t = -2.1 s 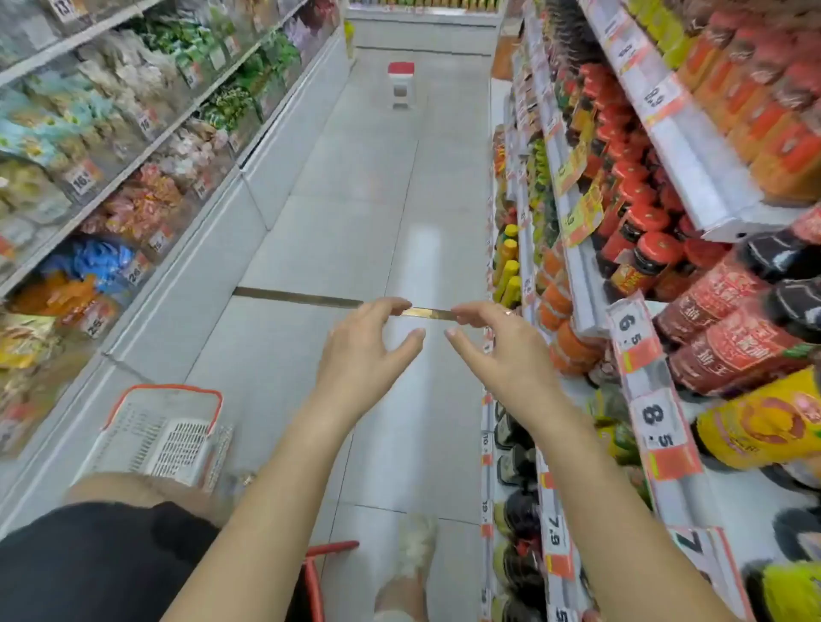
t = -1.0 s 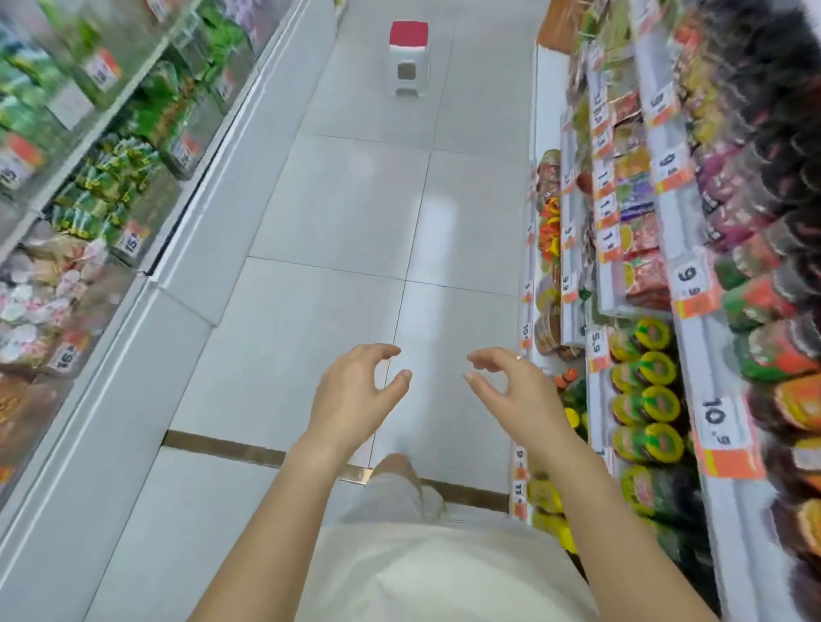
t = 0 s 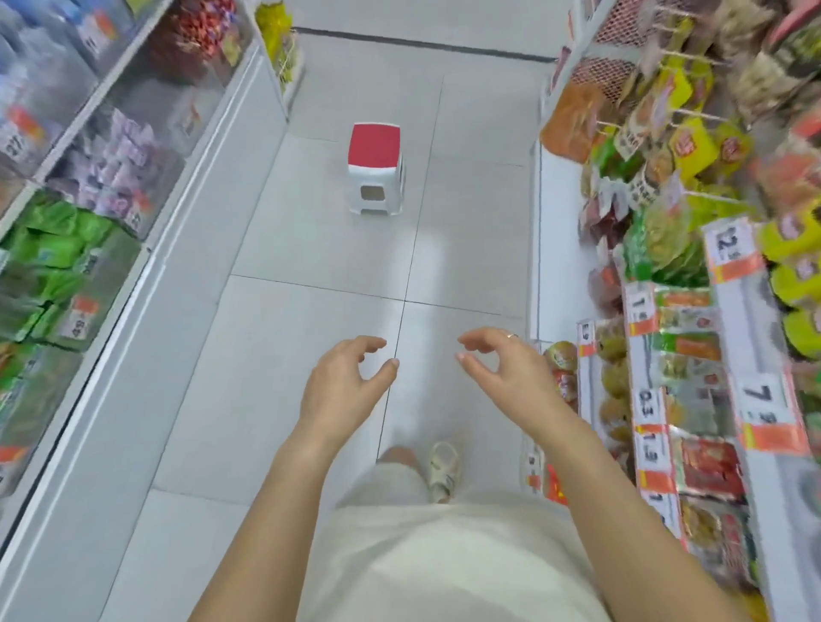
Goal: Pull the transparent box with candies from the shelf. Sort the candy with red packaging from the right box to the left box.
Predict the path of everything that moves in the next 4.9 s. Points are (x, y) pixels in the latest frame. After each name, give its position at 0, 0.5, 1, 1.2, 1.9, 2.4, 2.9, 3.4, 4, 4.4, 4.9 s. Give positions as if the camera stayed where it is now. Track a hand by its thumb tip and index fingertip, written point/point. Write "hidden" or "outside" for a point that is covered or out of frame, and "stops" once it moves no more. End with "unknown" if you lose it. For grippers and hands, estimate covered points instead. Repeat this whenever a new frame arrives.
transparent box of red and blue candies: (199, 35) (199, 35) (199, 35) (199, 35) (199, 35) (199, 35) (213, 28) (212, 30) (217, 17) (228, 23) (226, 21)
left hand: (393, 357)/(386, 339) (331, 107)/(327, 110) outside outside outside (234, 58)/(221, 53) (229, 74)/(223, 65) (233, 75)/(223, 67) (221, 41)/(223, 51) (242, 59)/(242, 61) (221, 13)/(198, 2)
right hand: (459, 354)/(457, 342) (379, 94)/(378, 98) outside outside outside (241, 28)/(238, 27) (239, 35)/(238, 32) (235, 29)/(230, 27) (238, 18)/(237, 20) (254, 28)/(255, 32) (234, 28)/(214, 14)

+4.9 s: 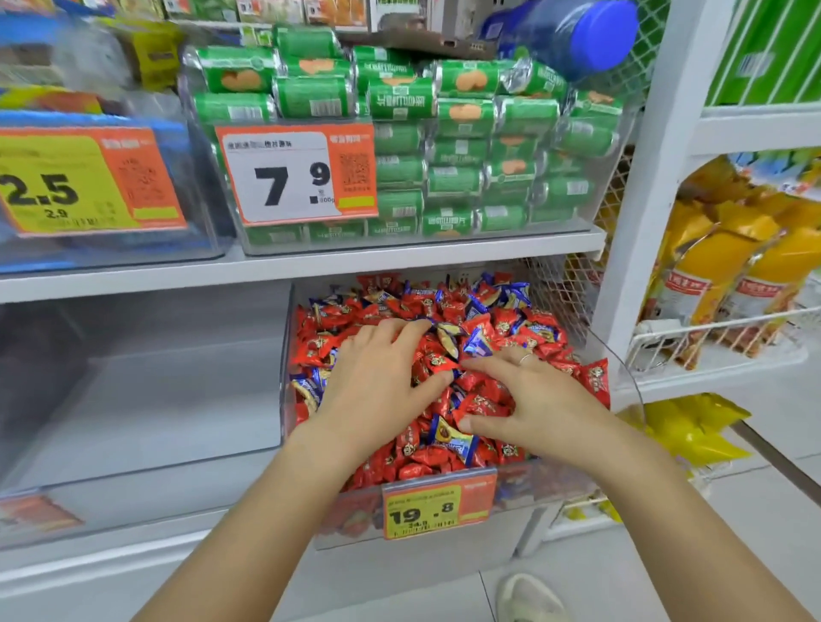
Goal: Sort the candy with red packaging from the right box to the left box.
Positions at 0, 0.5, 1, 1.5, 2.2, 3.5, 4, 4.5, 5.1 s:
handful of red-wrapped candies: hidden hidden (352, 318) (106, 389) (149, 480) stops
handful of red-wrapped candies: hidden (488, 372) (500, 343) (239, 358) (220, 409) stops
handful of red-wrapped candies: hidden hidden hidden hidden hidden (401, 362) (407, 360) (389, 355) (366, 363)
handful of red-wrapped candies: hidden hidden hidden hidden hidden (447, 378) (492, 353) (529, 345) (541, 359)
left hand: (453, 366)/(430, 307) (436, 353)/(420, 326) (361, 326)/(357, 291) (134, 386)/(131, 368) (125, 379)/(142, 364) (394, 405)/(406, 385) (393, 404)/(394, 391) (384, 355)/(383, 358) (381, 357)/(378, 354)
right hand: (454, 418)/(453, 349) (472, 373)/(454, 343) (480, 335)/(472, 316) (193, 352)/(156, 334) (310, 350)/(281, 352) (449, 374)/(446, 351) (495, 360)/(495, 341) (515, 331)/(515, 330) (510, 366)/(470, 330)

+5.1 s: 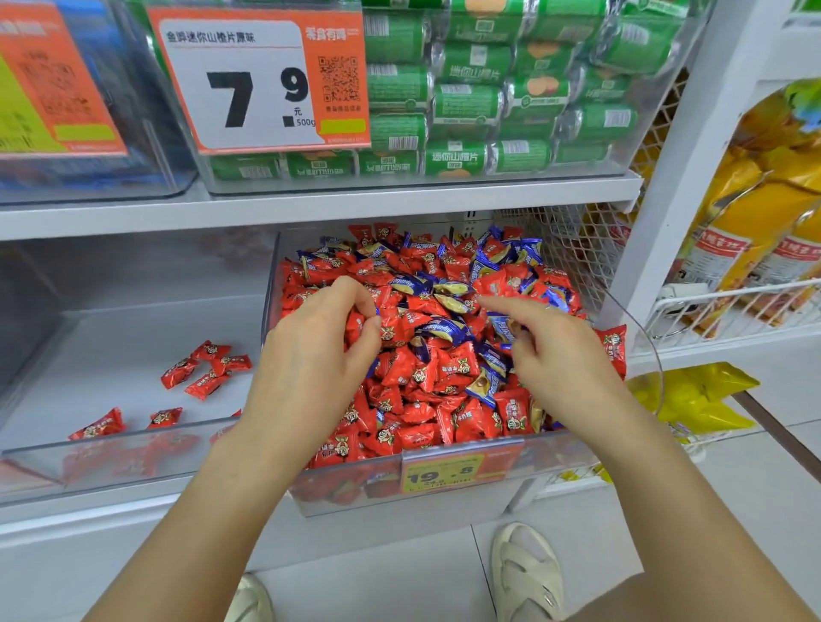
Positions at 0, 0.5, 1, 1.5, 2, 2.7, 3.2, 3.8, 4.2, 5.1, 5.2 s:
handful of red-wrapped candies: (358, 326) (410, 370) (424, 368) (343, 375) (419, 396) (361, 329) (99, 337) (65, 408) hidden hidden hidden
handful of red-wrapped candies: (554, 325) (563, 337) (516, 337) (433, 380) (461, 370) (452, 368) (271, 310) (162, 402) hidden hidden hidden
left hand: (375, 319)/(372, 317) (430, 380)/(428, 324) (448, 377)/(432, 326) (382, 385)/(368, 372) (440, 408)/(427, 346) (375, 333)/(387, 311) (136, 339)/(137, 329) (38, 316)/(55, 312) (301, 352)/(316, 347) (437, 457)/(418, 422) (438, 461)/(412, 437)
right hand: (519, 332)/(476, 291) (521, 343)/(534, 318) (503, 342)/(477, 326) (418, 425)/(407, 355) (452, 367)/(430, 356) (432, 378)/(420, 358) (231, 321)/(224, 285) (279, 342)/(264, 334) (434, 365)/(421, 358) (400, 463)/(410, 425) (403, 465)/(407, 430)

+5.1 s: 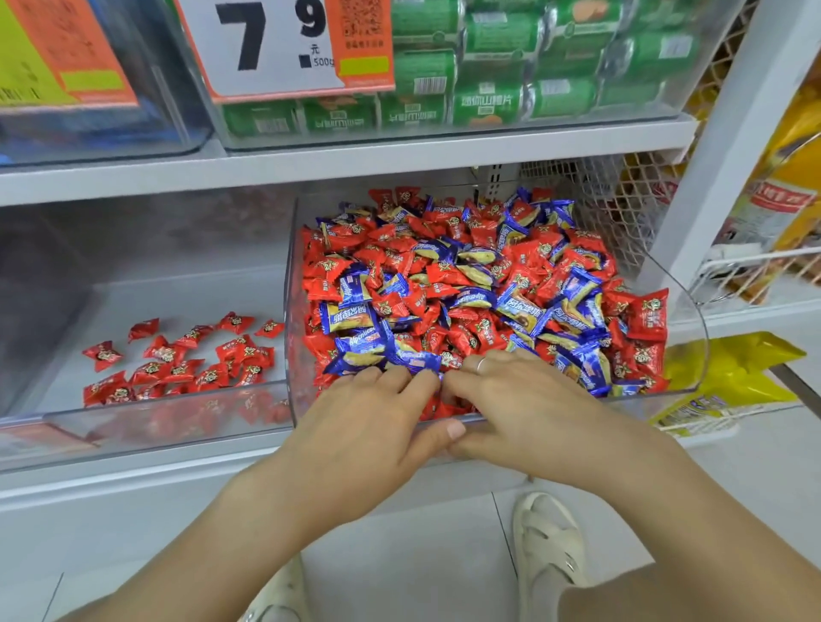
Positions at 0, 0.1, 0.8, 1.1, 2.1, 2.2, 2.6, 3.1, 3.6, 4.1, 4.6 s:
handful of red-wrapped candies: hidden hidden (420, 354) (388, 311) (432, 311) (428, 308) (395, 278) (386, 277) (165, 275) (106, 262) (169, 346)
handful of red-wrapped candies: hidden hidden hidden (444, 371) (461, 337) (457, 333) (504, 299) (471, 310) (336, 261) (212, 344) (192, 355)
left hand: (467, 423)/(444, 390) (467, 428)/(439, 404) (443, 350)/(407, 371) (421, 280)/(393, 342) (445, 322)/(431, 257) (434, 312)/(424, 263) (420, 281)/(406, 238) (412, 284)/(404, 242) (196, 284)/(198, 287) (132, 259)/(128, 252) (130, 360)/(141, 361)
right hand: (426, 431)/(435, 394) (429, 432)/(432, 398) (441, 397)/(445, 396) (443, 356)/(433, 360) (445, 371)/(444, 297) (457, 339)/(452, 295) (484, 300)/(469, 297) (456, 304)/(462, 289) (293, 262)/(300, 266) (196, 352)/(208, 309) (238, 308)/(232, 299)

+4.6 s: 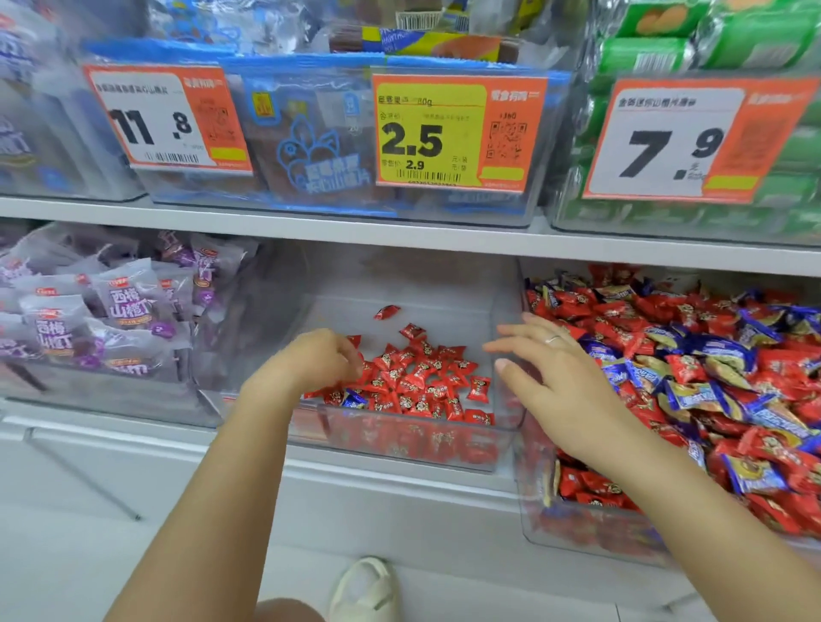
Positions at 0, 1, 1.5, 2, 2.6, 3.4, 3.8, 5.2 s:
handful of red-wrapped candies: hidden hidden hidden (655, 352) (677, 375) (644, 379) (641, 347) (503, 327)
handful of red-wrapped candies: hidden hidden hidden hidden (700, 393) (701, 406) (729, 387) (531, 384)
left hand: (357, 370)/(360, 372) (571, 356)/(581, 320) (569, 345)/(555, 316) (660, 347)/(660, 312) (683, 382)/(683, 342) (677, 389)/(644, 316) (640, 342)/(633, 329) (522, 340)/(539, 324)
right hand: (495, 355)/(476, 343) (648, 333)/(629, 300) (618, 371)/(583, 357) (742, 409)/(729, 370) (662, 407)/(669, 336) (698, 421)/(690, 365) (735, 383)/(715, 359) (528, 414)/(533, 349)

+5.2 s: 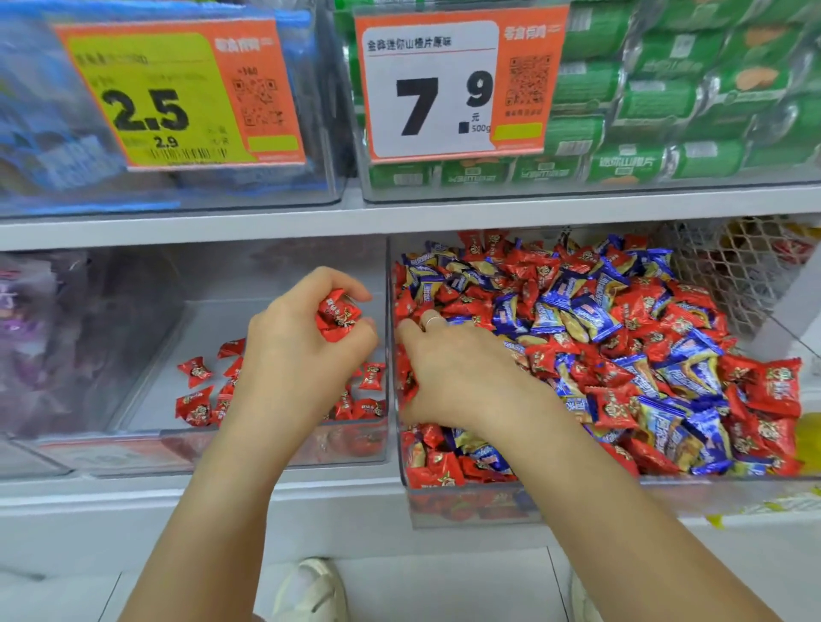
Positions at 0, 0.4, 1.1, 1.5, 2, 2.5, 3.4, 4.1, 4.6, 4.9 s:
transparent box of red and blue candies: (584, 372) (584, 372) (584, 372) (584, 372) (584, 372) (584, 372) (584, 372) (567, 384) (573, 380) (565, 381)
handful of red-wrapped candies: (337, 315) (381, 315) (503, 333) (633, 356) (624, 356) (582, 319) (238, 375) hidden hidden hidden
handful of red-wrapped candies: (405, 365) (511, 319) (674, 334) (738, 335) (720, 357) (652, 332) (293, 376) hidden hidden hidden
left hand: (366, 326)/(375, 307) (412, 321)/(414, 307) (517, 338)/(524, 313) (669, 377)/(664, 330) (632, 369)/(645, 297) (584, 310)/(593, 300) (236, 300)/(202, 276) (445, 313)/(426, 274) (452, 317)/(412, 262) (443, 316)/(408, 266)
right hand: (400, 398)/(403, 330) (496, 334)/(490, 326) (655, 302)/(646, 304) (696, 321)/(707, 325) (693, 356)/(681, 333) (624, 332)/(622, 332) (280, 341)/(291, 294) (670, 296)/(668, 275) (497, 327)/(487, 315) (506, 237)/(501, 247)

